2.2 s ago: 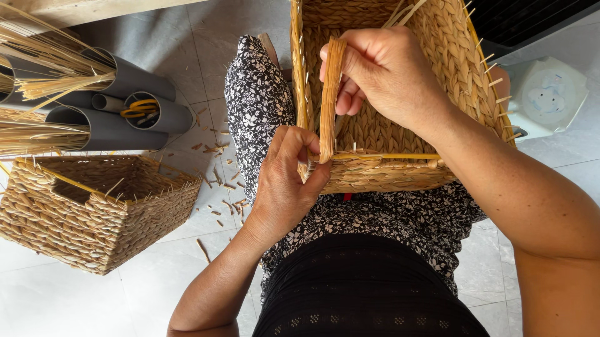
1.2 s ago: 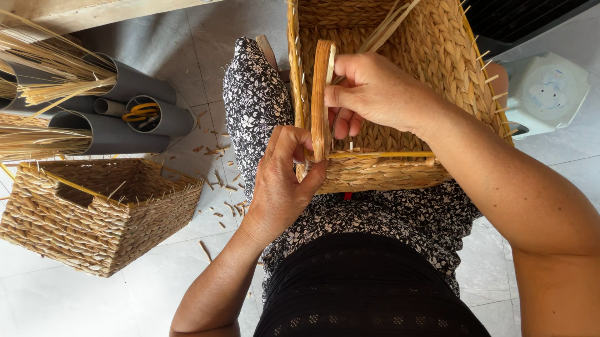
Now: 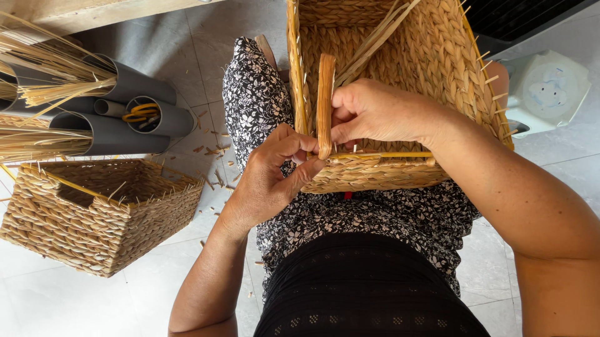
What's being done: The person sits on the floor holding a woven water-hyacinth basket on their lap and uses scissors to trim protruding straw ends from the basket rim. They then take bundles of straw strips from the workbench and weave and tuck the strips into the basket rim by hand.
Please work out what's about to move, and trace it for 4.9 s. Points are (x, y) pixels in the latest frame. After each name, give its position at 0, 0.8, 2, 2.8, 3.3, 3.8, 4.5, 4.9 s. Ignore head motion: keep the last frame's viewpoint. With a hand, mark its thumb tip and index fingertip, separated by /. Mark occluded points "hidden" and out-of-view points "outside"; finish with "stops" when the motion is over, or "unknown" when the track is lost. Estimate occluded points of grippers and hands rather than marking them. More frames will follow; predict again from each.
flat water-hyacinth strip: (325, 94) (323, 107) (400, 245) (341, 61) (361, 42) (350, 88) (342, 93) (339, 95)
left hand: (323, 166)/(319, 150) (318, 147)/(314, 149) (322, 164)/(332, 145) (335, 146)/(334, 147) (333, 146)/(340, 144) (336, 161)/(329, 151) (337, 163)/(325, 148) (337, 165)/(326, 146)
right hand: (328, 136)/(323, 131) (333, 160)/(340, 164) (409, 281)/(388, 249) (364, 41)/(357, 46) outside (353, 73)/(342, 84) (347, 89)/(340, 99) (346, 95)/(338, 106)

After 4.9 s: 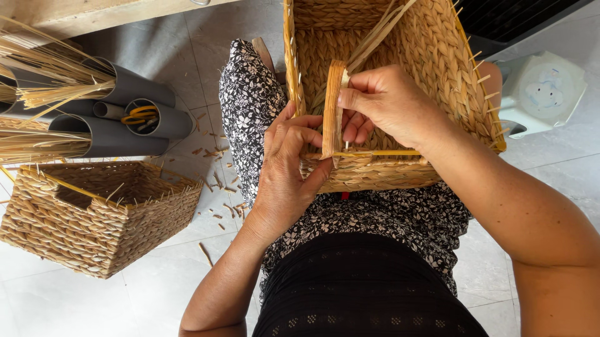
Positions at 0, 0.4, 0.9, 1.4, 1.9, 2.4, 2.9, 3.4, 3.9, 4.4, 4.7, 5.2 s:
flat water-hyacinth strip: (333, 95) (332, 105) (371, 233) (368, 172) (389, 249) (338, 44) (354, 60) (337, 93) (337, 107) (343, 108) (375, 238) (406, 219)
left hand: (331, 165)/(320, 146) (331, 162)/(323, 151) (322, 139)/(317, 148) (328, 139)/(319, 137) (323, 155)/(338, 147) (340, 141)/(336, 145) (334, 160)/(335, 148) (335, 162)/(326, 144) (339, 167)/(334, 148) (343, 152)/(336, 146) (343, 147)/(334, 146) (345, 152)/(341, 144)
right hand: (340, 96)/(333, 107) (371, 109)/(377, 99) (406, 267)/(397, 257) (371, 195)/(365, 187) (365, 255)/(358, 228) outside/(337, 12) (370, 5)/(361, 9) (339, 77)/(331, 89) (338, 107)/(332, 119) (332, 178)/(339, 167) (448, 334)/(434, 325) (391, 224)/(385, 213)

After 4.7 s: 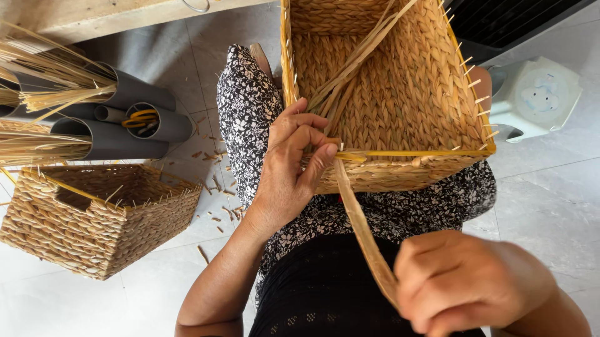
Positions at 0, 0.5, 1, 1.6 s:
flat water-hyacinth strip: (366, 239) (398, 221) (433, 232) (346, 55)
left hand: (336, 150)/(328, 149) (338, 155)/(334, 147) (328, 164)/(339, 153) (335, 150)/(333, 143)
right hand: (436, 333)/(421, 324) (383, 226)/(378, 216) (415, 234)/(389, 226) (351, 42)/(340, 31)

